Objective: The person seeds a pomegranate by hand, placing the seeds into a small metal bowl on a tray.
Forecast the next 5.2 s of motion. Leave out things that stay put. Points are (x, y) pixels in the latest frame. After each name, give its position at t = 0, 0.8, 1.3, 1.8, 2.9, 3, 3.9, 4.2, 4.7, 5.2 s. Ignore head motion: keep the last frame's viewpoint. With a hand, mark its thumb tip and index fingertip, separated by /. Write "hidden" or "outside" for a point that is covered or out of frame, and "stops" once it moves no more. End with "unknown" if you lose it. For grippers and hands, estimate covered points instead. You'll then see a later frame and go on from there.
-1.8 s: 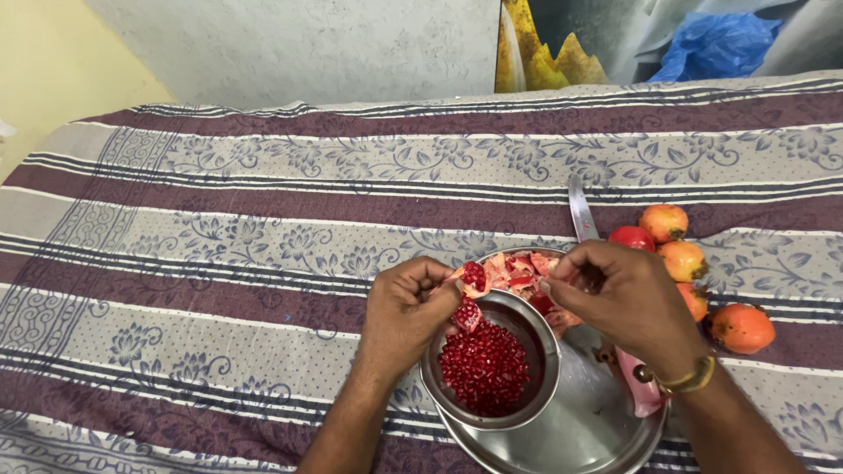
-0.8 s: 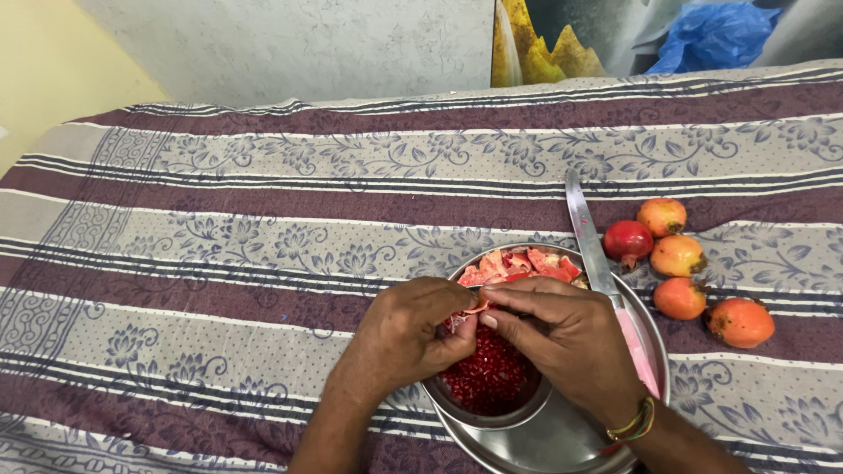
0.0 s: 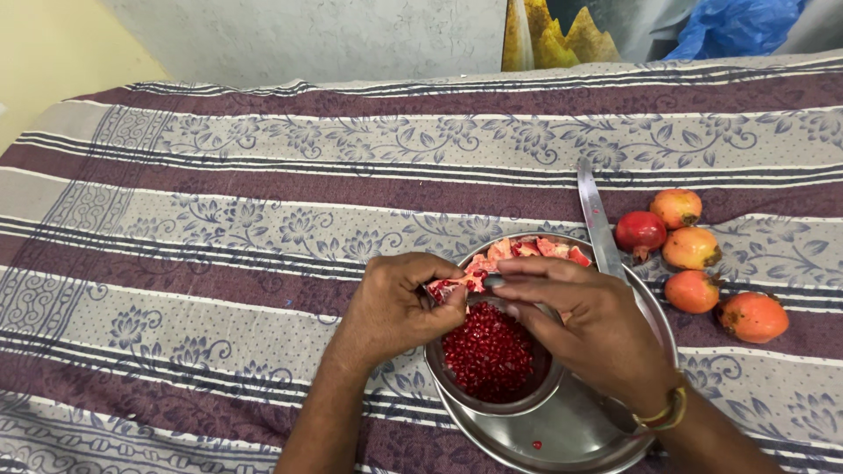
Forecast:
pomegranate piece with seeds: (454, 287) (453, 280) (453, 278) (463, 293) (473, 307) (474, 307) (472, 307) (472, 311) stops
left hand: (461, 288)/(459, 282) (457, 280)/(457, 277) (453, 277)/(455, 278) (452, 286)/(457, 289) (461, 301)/(476, 301) (459, 301)/(476, 301) (463, 293)/(473, 301) (459, 297)/(477, 302) (462, 302)/(479, 308) (476, 314)/(481, 309)
right hand: (516, 311)/(497, 290) (541, 442)/(545, 443) (524, 446)/(529, 445) (517, 360)/(508, 351) (503, 307)/(494, 284) (505, 307)/(494, 283) (497, 318)/(488, 277) (502, 307)/(489, 284) (502, 312)/(491, 291) (503, 306)/(490, 293)

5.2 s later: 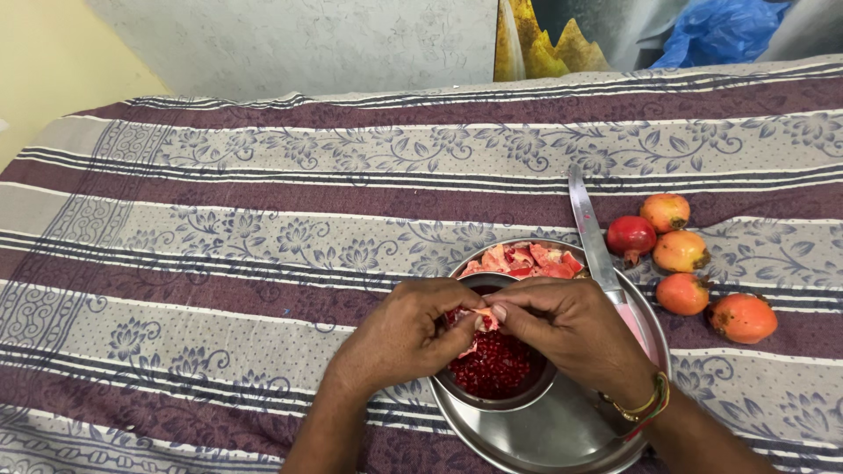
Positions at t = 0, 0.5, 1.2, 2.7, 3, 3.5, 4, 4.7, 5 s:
left hand: (474, 321)/(480, 316) (475, 324)/(481, 316) (464, 320)/(474, 309) (470, 327)/(482, 326) (478, 329)/(491, 312) (467, 316)/(484, 303) (471, 308)/(484, 301) stops
right hand: (501, 314)/(488, 301) (504, 319)/(493, 306) (513, 319)/(491, 304) (503, 319)/(490, 296) (497, 323)/(488, 294) (498, 328)/(484, 287) (506, 318)/(486, 280) (518, 328)/(487, 285) (521, 322)/(484, 282)

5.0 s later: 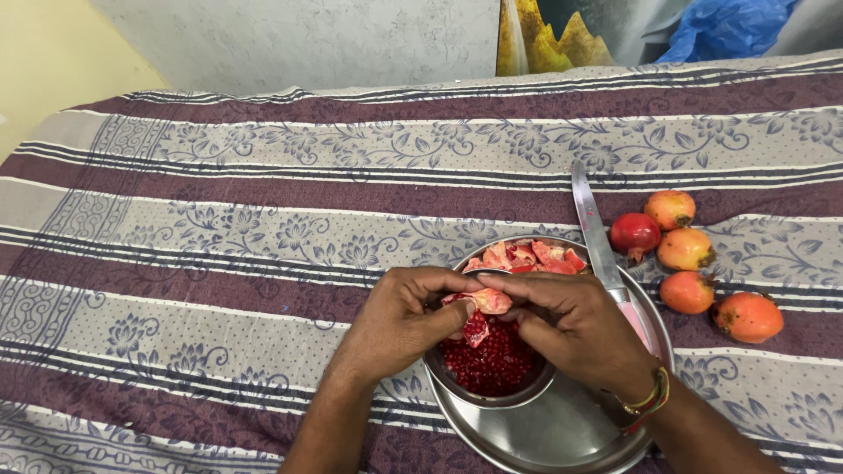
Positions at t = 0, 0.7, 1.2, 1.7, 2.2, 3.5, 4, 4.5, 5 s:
pomegranate piece with seeds: (482, 311) (478, 318) (482, 329) (486, 321) (456, 279) (492, 286) (488, 292) (482, 292) (476, 289)
left hand: (466, 307)/(479, 295) (473, 313)/(473, 264) (479, 316)/(472, 273) (482, 289)/(464, 266) (443, 258)/(437, 239) (470, 290)/(479, 268) (467, 288)/(482, 274) (458, 285)/(474, 278) (450, 279)/(470, 276)
right hand: (522, 319)/(485, 278) (497, 313)/(485, 282) (501, 318)/(490, 304) (508, 310)/(503, 292) (550, 274)/(545, 256) (509, 308)/(504, 272) (507, 307)/(495, 280) (510, 299)/(498, 277) (503, 312)/(499, 283)

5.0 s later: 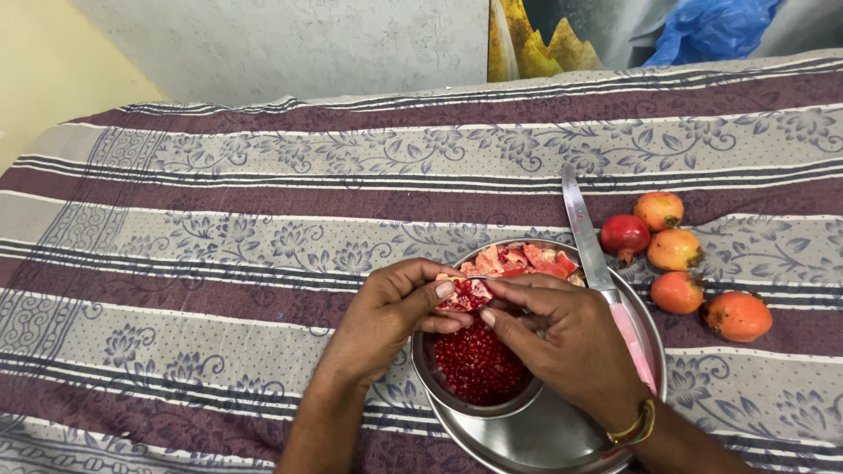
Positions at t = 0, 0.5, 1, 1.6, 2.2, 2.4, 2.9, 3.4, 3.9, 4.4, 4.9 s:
left hand: (440, 284)/(460, 281) (433, 285)/(453, 282) (446, 281)/(459, 285) (449, 279)/(460, 282) (452, 286)/(465, 284) (450, 284)/(465, 282) (432, 270)/(448, 267) (424, 278)/(445, 260) (433, 280)/(448, 262) (448, 295)/(457, 275) (443, 308)/(460, 274)
right hand: (492, 315)/(488, 287) (481, 322)/(478, 286) (482, 330)/(475, 313) (475, 338)/(472, 324) (488, 314)/(492, 307) (495, 309)/(498, 302) (528, 281)/(534, 275) (564, 262)/(561, 251) (561, 269)/(553, 253) (488, 326)/(497, 286) (497, 307)/(487, 281)

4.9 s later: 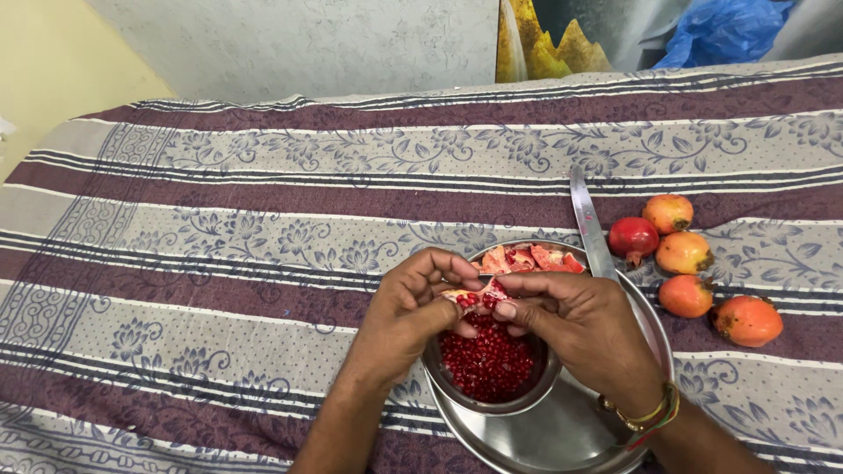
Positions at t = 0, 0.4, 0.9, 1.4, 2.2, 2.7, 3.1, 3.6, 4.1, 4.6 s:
pomegranate piece with seeds: (477, 299) (469, 291) (460, 287) (458, 291) (458, 302) (462, 307) stops
left hand: (453, 305)/(471, 272) (452, 301)/(477, 279) (448, 294)/(467, 277) (459, 302)/(469, 285) (467, 311)/(468, 267) (473, 320)/(474, 273) stops
right hand: (507, 306)/(497, 280) (498, 308)/(490, 280) (505, 309)/(492, 287) (495, 318)/(494, 280) (507, 338)/(498, 320) (507, 344)/(502, 325) (510, 340)/(508, 322) (504, 349)/(499, 334) (505, 338)/(504, 324) (510, 348)/(503, 329)

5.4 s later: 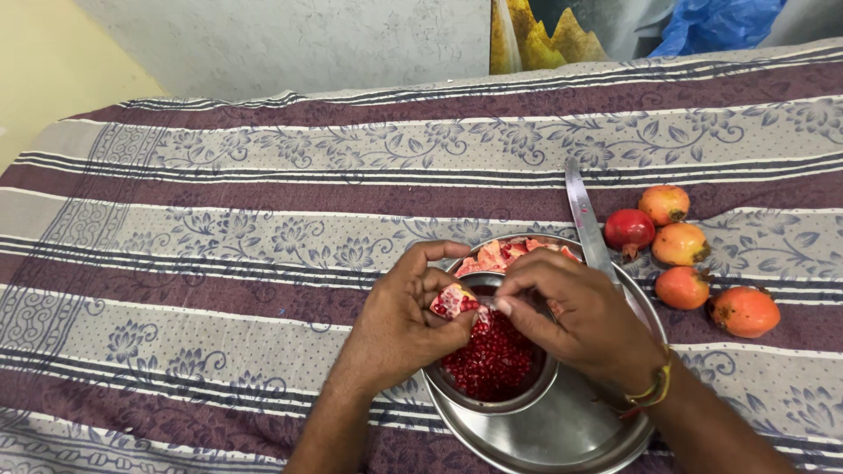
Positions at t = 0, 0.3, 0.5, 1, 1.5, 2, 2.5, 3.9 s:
pomegranate piece with seeds: (456, 303) (456, 302) (456, 305) (456, 285) (469, 290) stops
left hand: (468, 316)/(462, 252) (459, 310)/(459, 257) (462, 311)/(470, 259) (461, 288)/(457, 245) (474, 297)/(467, 253) (462, 305)/(472, 264) (469, 296)/(469, 294) (469, 298)/(467, 293)
right hand: (501, 315)/(504, 296) (491, 341)/(487, 297) (492, 328)/(483, 293) (488, 313)/(490, 273) (490, 317)/(487, 281) (493, 317)/(486, 271) (489, 317)/(486, 277) (503, 300)/(508, 287)

